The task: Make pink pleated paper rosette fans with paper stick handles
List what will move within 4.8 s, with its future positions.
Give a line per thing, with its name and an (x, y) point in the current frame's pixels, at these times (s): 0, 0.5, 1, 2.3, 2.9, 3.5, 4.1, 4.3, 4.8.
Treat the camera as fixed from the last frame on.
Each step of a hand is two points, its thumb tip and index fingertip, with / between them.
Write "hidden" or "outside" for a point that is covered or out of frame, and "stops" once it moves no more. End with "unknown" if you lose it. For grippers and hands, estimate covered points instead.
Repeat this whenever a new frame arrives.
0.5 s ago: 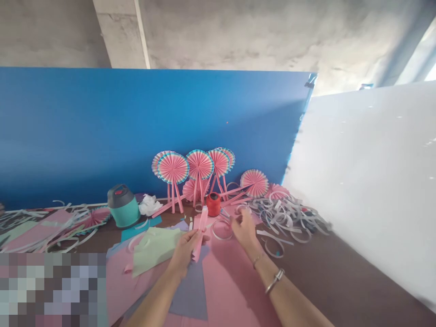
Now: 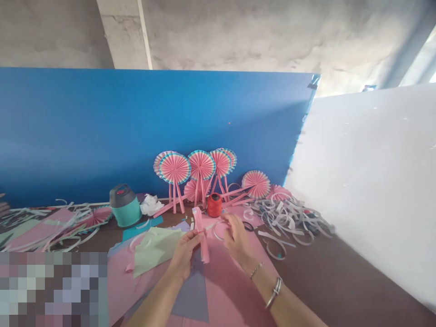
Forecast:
left hand: (206, 234)/(205, 235) (205, 234)/(204, 240) (208, 236)/(207, 242) (202, 234)/(202, 238) (206, 238)/(205, 242) (205, 237)/(205, 240) (200, 237)/(199, 237) (202, 237)/(199, 239) (199, 230)/(199, 228)
right hand: (228, 230)/(222, 219) (206, 245)/(210, 250) (204, 249)/(208, 255) (206, 244)/(207, 255) (208, 238)/(207, 241) (212, 240)/(207, 241) (215, 250)/(197, 237) (208, 249)/(200, 247) (217, 246)/(204, 238)

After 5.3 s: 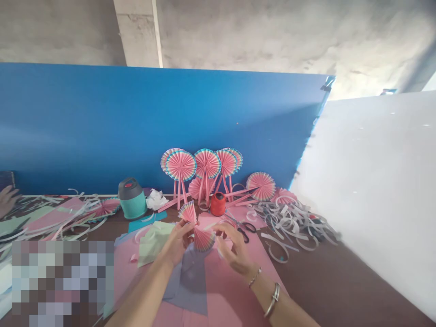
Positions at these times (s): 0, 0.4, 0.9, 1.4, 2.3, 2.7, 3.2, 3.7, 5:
pink pleated paper rosette: (196, 227) (196, 229) (199, 242) (198, 246) (197, 247) (196, 232) (198, 232) (198, 232) (204, 237)
left hand: (196, 224)/(193, 221) (197, 225)/(194, 222) (199, 240)/(198, 236) (198, 245)/(199, 238) (196, 245)/(198, 238) (196, 228)/(193, 226) (198, 228)/(194, 226) (198, 228)/(194, 226) (205, 233)/(201, 230)
right hand: (219, 238)/(212, 231) (219, 236)/(212, 236) (221, 231)/(214, 232) (219, 233)/(213, 233) (219, 232)/(215, 238) (219, 231)/(217, 238) (220, 230)/(218, 236) (219, 235)/(217, 238) (217, 237)/(215, 241)

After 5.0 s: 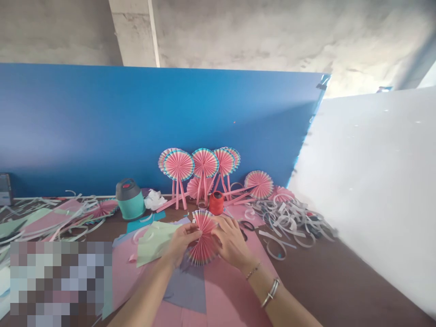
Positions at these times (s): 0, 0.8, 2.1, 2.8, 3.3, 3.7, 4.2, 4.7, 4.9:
pink pleated paper rosette: (202, 236) (205, 239) (196, 232) (196, 233) (196, 230) stops
left hand: (204, 233)/(200, 229) (208, 236)/(204, 232) (195, 226)/(194, 224) (197, 229)/(196, 227) (196, 226)/(192, 223) (196, 229)/(194, 224) (193, 223)/(190, 220) (191, 230)/(190, 226) (191, 223)/(191, 222)

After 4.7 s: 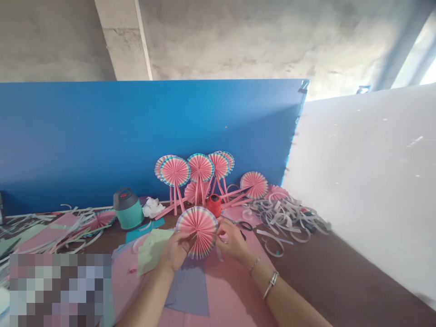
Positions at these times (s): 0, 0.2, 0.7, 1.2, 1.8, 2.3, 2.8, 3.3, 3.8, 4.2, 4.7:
pink pleated paper rosette: (197, 232) (198, 234) (205, 244) (199, 234) (208, 228) (210, 231) (210, 235) (210, 238) (211, 237) (211, 234) (210, 231)
left hand: (190, 234)/(189, 231) (190, 228)/(190, 227) (199, 230)/(194, 228) (190, 226)/(190, 227) (203, 239)/(202, 231) (196, 230)/(195, 227) (195, 231)/(191, 222) (196, 239)/(197, 228) (193, 236)/(195, 239) (193, 234)/(194, 237) (191, 231)/(192, 235)
right hand: (220, 237)/(220, 240) (220, 240)/(221, 242) (216, 226)/(219, 232) (216, 226)/(221, 235) (217, 226)/(216, 220) (219, 227)/(217, 222) (219, 230)/(216, 221) (219, 232)/(215, 222) (219, 231)/(217, 222) (222, 228)/(218, 223) (222, 225)/(219, 222)

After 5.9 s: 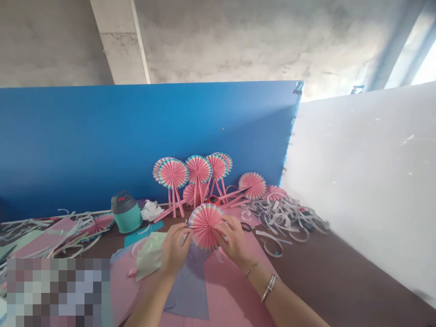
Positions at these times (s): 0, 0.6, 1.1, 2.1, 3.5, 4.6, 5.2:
pink pleated paper rosette: (206, 227) (210, 231) (210, 232) (202, 225) (202, 231) (208, 219) (184, 215)
left hand: (190, 232)/(192, 234) (196, 235)/(198, 236) (195, 236)/(198, 238) (185, 229)/(187, 231) (185, 230)/(185, 233) (194, 233)/(189, 221) (175, 226)/(177, 226)
right hand: (218, 230)/(215, 230) (214, 232)/(213, 235) (214, 233)/(212, 235) (225, 220)/(223, 215) (222, 226)/(219, 231) (222, 224)/(219, 221) (226, 224)/(224, 227)

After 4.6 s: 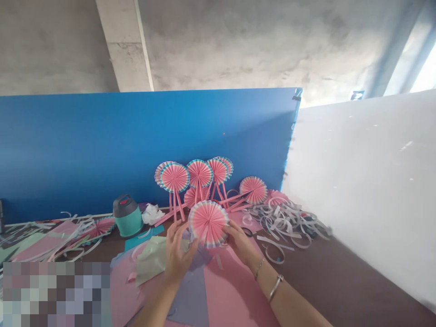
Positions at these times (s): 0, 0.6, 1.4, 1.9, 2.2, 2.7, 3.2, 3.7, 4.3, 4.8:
pink pleated paper rosette: (208, 223) (185, 218) (187, 238) stops
thin white tape roll: hidden (222, 238) (213, 229) (214, 228) (212, 232) (213, 233) (214, 230) stops
left hand: (195, 238)/(190, 225) (176, 230)/(178, 230) (206, 249)/(209, 231) (204, 247)/(210, 239) (204, 243)/(205, 246) (198, 237)/(195, 237) (196, 238)/(199, 242) (197, 238)/(198, 243) (195, 238)/(197, 241) (198, 239)/(201, 244)
right hand: (223, 229)/(220, 226) (227, 229)/(225, 232) (212, 238)/(214, 244) (212, 240)/(213, 244) (212, 243)/(210, 244) (217, 240)/(215, 246) (218, 239)/(216, 244) (218, 238)/(215, 243) stops

